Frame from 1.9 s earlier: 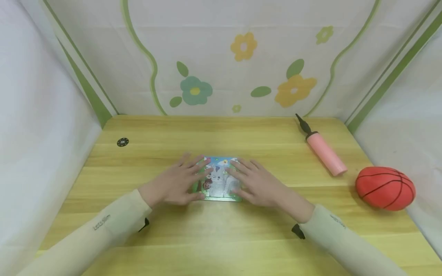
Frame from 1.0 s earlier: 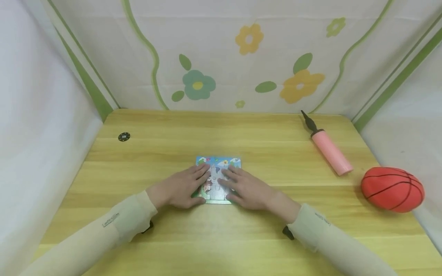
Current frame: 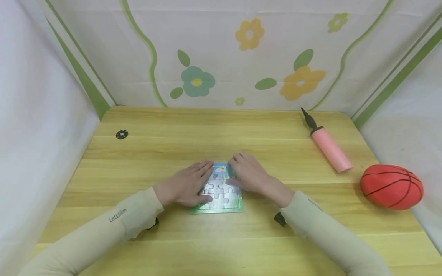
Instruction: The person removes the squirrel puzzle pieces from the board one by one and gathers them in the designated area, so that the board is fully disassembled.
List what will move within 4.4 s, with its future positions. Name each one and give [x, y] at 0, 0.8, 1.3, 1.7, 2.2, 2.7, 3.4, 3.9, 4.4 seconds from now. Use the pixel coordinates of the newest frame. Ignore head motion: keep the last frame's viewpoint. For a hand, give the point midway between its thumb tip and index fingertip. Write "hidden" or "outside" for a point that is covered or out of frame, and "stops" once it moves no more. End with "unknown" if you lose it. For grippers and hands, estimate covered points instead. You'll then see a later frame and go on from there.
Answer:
corner puzzle piece with small trees: [228, 172] [229, 172] [236, 169] [278, 160] [281, 160] stops
right hand: [227, 175] [226, 174] [232, 168] [275, 156] [280, 159] [260, 153] [214, 173] [214, 173] [225, 166]

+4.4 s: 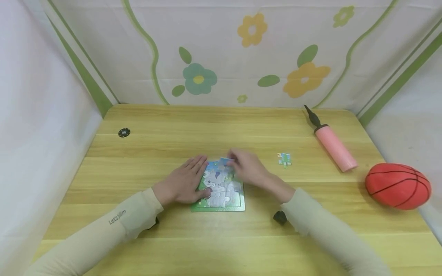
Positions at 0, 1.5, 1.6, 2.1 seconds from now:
blue sky puzzle piece: [225, 163] [264, 157] stops
right hand: [227, 164] [267, 156] [266, 152] [275, 129]

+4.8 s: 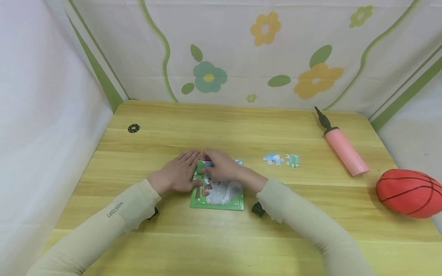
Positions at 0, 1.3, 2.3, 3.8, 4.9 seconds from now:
corner puzzle piece with treetop: [205, 168] [252, 158] hidden [252, 159] [252, 159]
puzzle piece with squirrel tail tip: [233, 186] [233, 186] [233, 186] [231, 183] [294, 183]
right hand: [201, 168] [249, 156] [236, 168] [229, 188] [294, 181]

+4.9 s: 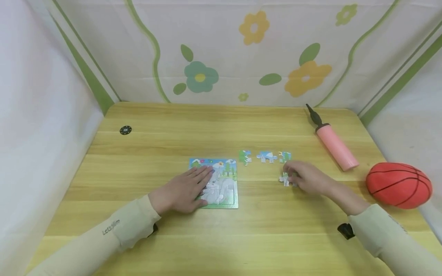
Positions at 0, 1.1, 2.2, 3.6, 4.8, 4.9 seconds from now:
puzzle piece with squirrel face: [213, 182] [213, 182] [210, 181] [265, 177] stops
right hand: [287, 177] [255, 167] [211, 183] [265, 171] stops

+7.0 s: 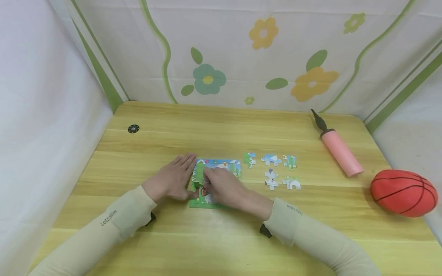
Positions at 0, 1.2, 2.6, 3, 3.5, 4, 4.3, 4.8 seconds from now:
puzzle piece with tree and acorn: [201, 179] [251, 179] hidden hidden hidden [252, 179] stops
corner puzzle piece with tail base and grass: [231, 198] [231, 198] [231, 198] [230, 198] [231, 197] [234, 196] [259, 193] [296, 201]
right hand: [205, 187] [255, 179] [231, 197] [230, 199] [229, 196] [232, 198] [257, 194] [293, 201]

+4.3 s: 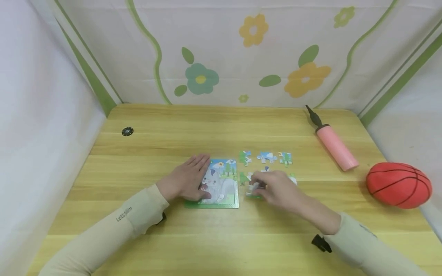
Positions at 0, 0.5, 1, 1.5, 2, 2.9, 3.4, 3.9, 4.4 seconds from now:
corner puzzle piece with tail base and grass: [255, 191] [292, 198] [294, 201] [293, 202] [293, 201] [292, 199] [292, 199] hidden hidden
puzzle piece with squirrel body: [214, 198] [214, 198] [214, 198] [214, 198] [214, 198] [208, 198] [211, 196] [261, 202] [268, 202]
right hand: [253, 192] [290, 198] [292, 200] [293, 199] [264, 191] [208, 197] [210, 198] [260, 204] [268, 200]

